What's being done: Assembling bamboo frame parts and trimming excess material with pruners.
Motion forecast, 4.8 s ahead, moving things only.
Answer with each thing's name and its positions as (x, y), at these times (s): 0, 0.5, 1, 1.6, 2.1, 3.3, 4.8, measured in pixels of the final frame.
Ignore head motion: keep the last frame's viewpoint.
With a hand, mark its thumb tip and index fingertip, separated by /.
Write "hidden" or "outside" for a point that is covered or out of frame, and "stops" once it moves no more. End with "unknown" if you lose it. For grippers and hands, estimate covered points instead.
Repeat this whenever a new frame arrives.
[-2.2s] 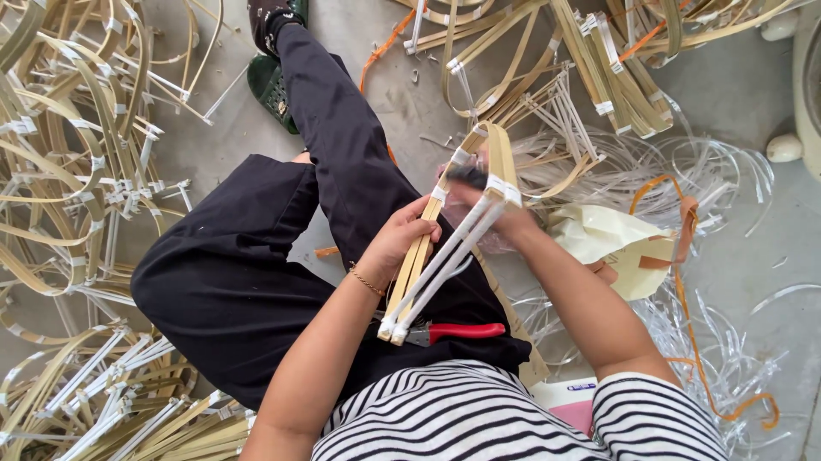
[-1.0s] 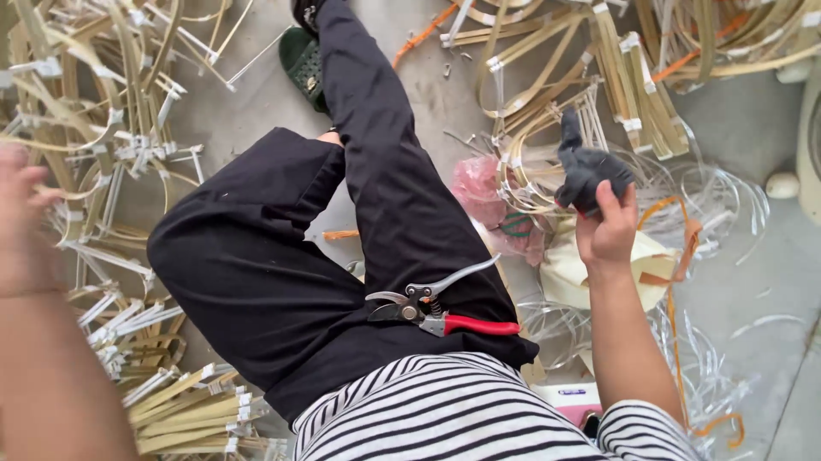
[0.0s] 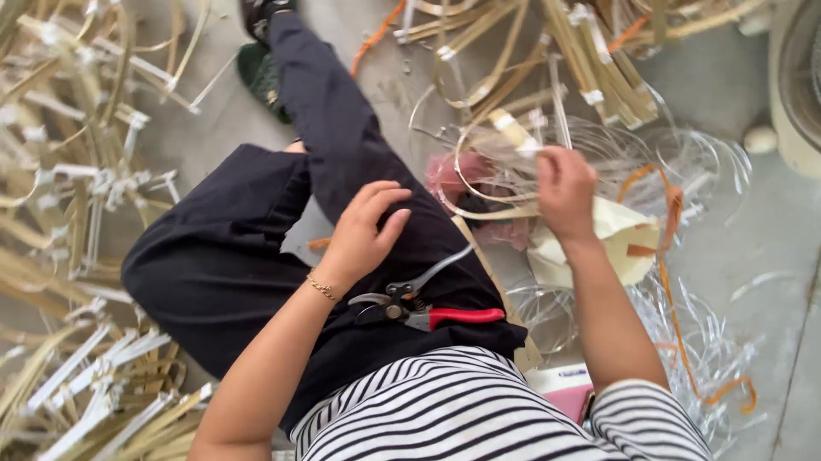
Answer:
U-shaped bamboo frame with white crossbars: (503, 160) (311, 157) (229, 189) (180, 271) (272, 221) (279, 242) hidden
left hand: (404, 215)/(403, 193) (235, 216)/(286, 200) (124, 288)/(180, 291) (194, 265)/(183, 233) (182, 276)/(167, 251) (163, 275)/(131, 257) (143, 219)/(151, 229)
right hand: (540, 162)/(539, 158) (387, 267)/(362, 277) (324, 253)/(318, 173) (269, 355)/(238, 296) (345, 263)/(339, 218) (368, 270)/(359, 233) (640, 86)/(644, 82)

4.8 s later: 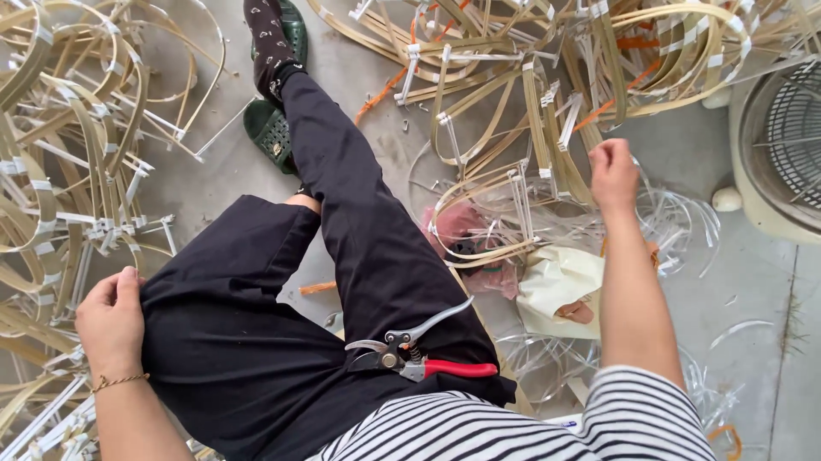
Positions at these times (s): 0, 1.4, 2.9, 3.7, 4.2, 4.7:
red-handled pruners: (413, 357) (413, 357) (413, 357) (413, 357) (440, 284) (412, 294)
U-shaped bamboo frame with white crossbars: hidden (324, 298) (270, 329) (303, 395) (276, 441) (299, 453)
left hand: (130, 269)/(136, 279) (231, 294)/(182, 266) (165, 286)/(133, 298) (305, 283)/(320, 284) (286, 311)/(308, 303) (302, 322)/(319, 306)
right hand: (596, 154)/(600, 151) (395, 246)/(386, 216) (330, 333)/(335, 289) (437, 354)/(407, 304) (455, 315)/(436, 303) (417, 355)/(403, 328)

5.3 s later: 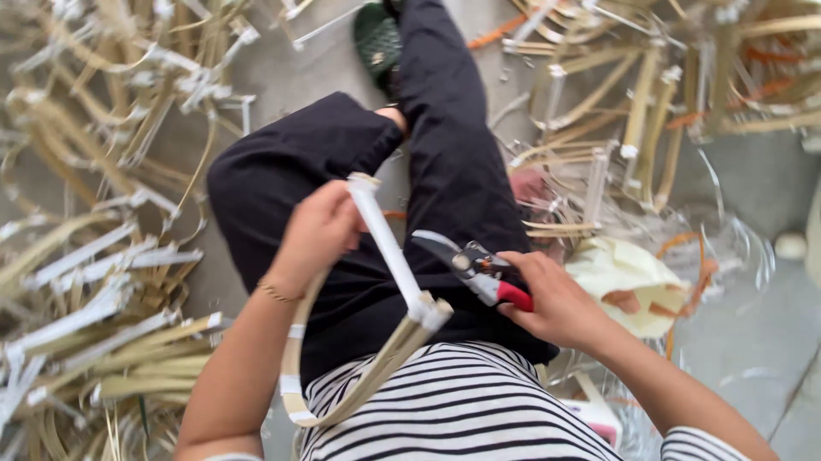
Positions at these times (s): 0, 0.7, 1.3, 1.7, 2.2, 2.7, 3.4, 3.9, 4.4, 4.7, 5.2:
red-handled pruners: (481, 274) (500, 289) stops
dark gray cloth: hidden (528, 229) (532, 227) (653, 228) (588, 103) (557, 128) (518, 189) (581, 139) (577, 86) (571, 90) (562, 97)
U-shaped bamboo frame with white crossbars: (366, 314) (326, 256) (391, 166) (546, 158) (569, 162) (562, 163) (582, 118) (496, 134) (518, 169) (526, 155) (548, 163)
left hand: (356, 200)/(371, 197) (278, 290)/(239, 251) (378, 230)/(373, 197) (469, 203)/(480, 185) (490, 229)/(508, 195) (487, 235)/(500, 199) (470, 205)/(464, 165) (465, 203)/(474, 175) (463, 225)/(478, 189) (466, 213)/(479, 179) (472, 234)/(490, 201)
right hand: (505, 308)/(503, 251) (528, 252)/(546, 242) (533, 232)/(542, 229) (679, 210)/(659, 203) (574, 97)/(590, 103) (549, 129)/(575, 97) (522, 161)/(507, 150) (560, 145)/(566, 111) (551, 89)/(581, 49) (501, 133)/(504, 102) (544, 97)/(572, 59)

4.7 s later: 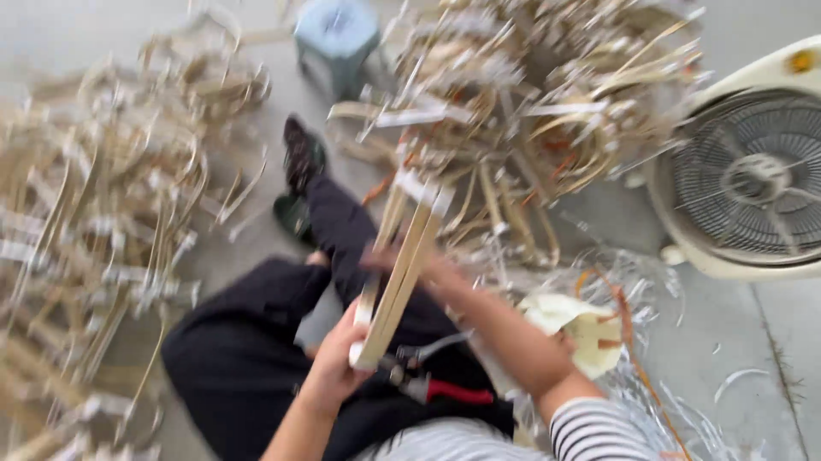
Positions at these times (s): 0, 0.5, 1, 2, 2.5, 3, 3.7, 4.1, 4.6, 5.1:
dark gray cloth: (407, 220) (401, 225) (363, 308) (372, 290) (369, 296) (370, 288) (450, 320) (479, 332) (468, 320) (468, 320)
U-shaped bamboo frame with white crossbars: (400, 269) (414, 269) (407, 265) (406, 266) (430, 323) (409, 294) (396, 346) hidden hidden hidden
U-shaped bamboo frame with white crossbars: (483, 277) (483, 277) (483, 277) (483, 277) (483, 277) (483, 277) (483, 277) (483, 277) (470, 256) (400, 262)
left hand: (369, 327)/(375, 298) (377, 342)/(386, 312) (374, 340)/(377, 323) (353, 336)/(371, 322) (360, 349)/(366, 317) (364, 341)/(371, 316) (359, 347)/(364, 317) (95, 333)/(107, 329) (226, 322)/(230, 314) (339, 281)/(345, 271)
right hand: (375, 260)/(375, 240) (394, 228)/(407, 201) (370, 296)/(391, 244) (373, 283)/(374, 272) (364, 304)/(366, 296) (369, 285)/(372, 270) (403, 283)/(407, 259) (481, 338)/(485, 321) (472, 290)/(470, 282) (424, 350)/(422, 314)

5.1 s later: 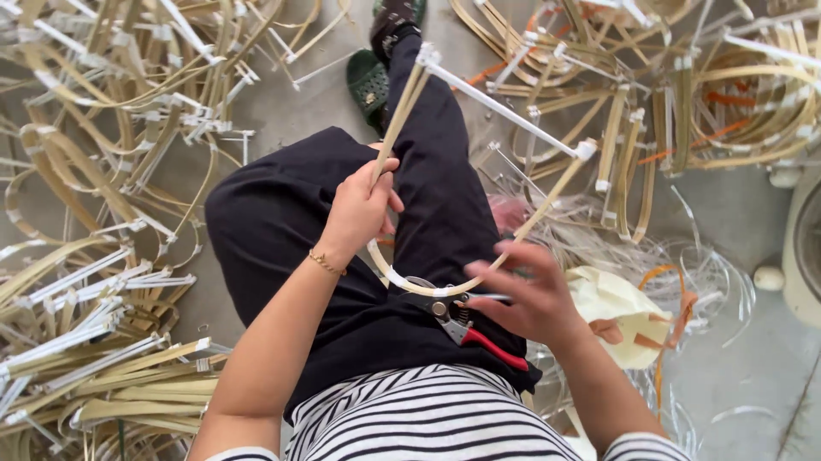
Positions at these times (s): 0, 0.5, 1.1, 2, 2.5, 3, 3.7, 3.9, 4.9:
red-handled pruners: (457, 323) (457, 323) (457, 323) (471, 301) (482, 247) (489, 250) (456, 275) (456, 278) (512, 247)
U-shaped bamboo frame with white crossbars: (475, 179) (411, 238) (414, 243) (352, 261) (343, 384) (342, 385) (353, 374) (348, 377) (322, 331)
left hand: (390, 177)/(398, 164) (332, 207)/(308, 171) (320, 205)/(323, 190) (291, 183)/(301, 158) (369, 260)/(379, 258) (371, 260)/(374, 260) (374, 259)/(391, 244) (384, 259)/(399, 255) (304, 236)/(309, 213)
right hand: (475, 295)/(488, 257) (475, 232)/(471, 198) (458, 280)/(467, 223) (493, 328)/(489, 271) (475, 294)/(470, 259) (472, 306)/(467, 274) (477, 329)/(445, 261) (473, 332)/(438, 257) (512, 290)/(514, 266)

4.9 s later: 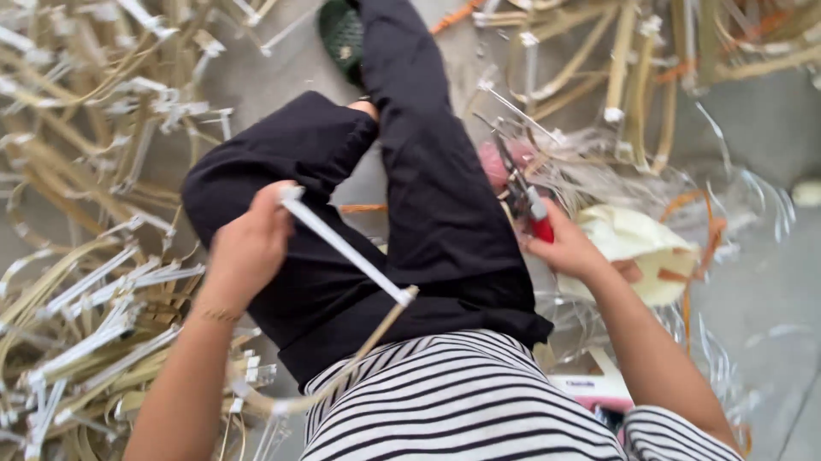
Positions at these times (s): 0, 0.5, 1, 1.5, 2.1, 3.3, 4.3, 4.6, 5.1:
red-handled pruners: (526, 199) (616, 195) (573, 178) (573, 178) hidden hidden hidden hidden hidden
dark gray cloth: (537, 202) (537, 202) (520, 197) (533, 198) (382, 106) (351, 182) (385, 199) (365, 192) (405, 73)
U-shaped bamboo frame with white crossbars: (321, 307) (293, 270) (352, 153) (361, 128) (403, 121) (378, 133) (332, 89) (404, 153) (395, 125)
left hand: (290, 211)/(293, 186) (242, 322)/(218, 290) (369, 224)/(375, 197) (379, 215)/(390, 181) (358, 212)/(367, 182) (352, 205)/(361, 175) (276, 187)/(248, 161) (350, 210)/(365, 186) (365, 216)/(378, 194)
right hand: (524, 247)/(526, 220) (591, 215)/(621, 206) (518, 206)/(525, 200) (547, 195)/(554, 178) (365, 109)/(382, 68) (359, 162)/(354, 138) (378, 181)/(358, 162) (370, 171)/(363, 170) (394, 102)/(403, 83)

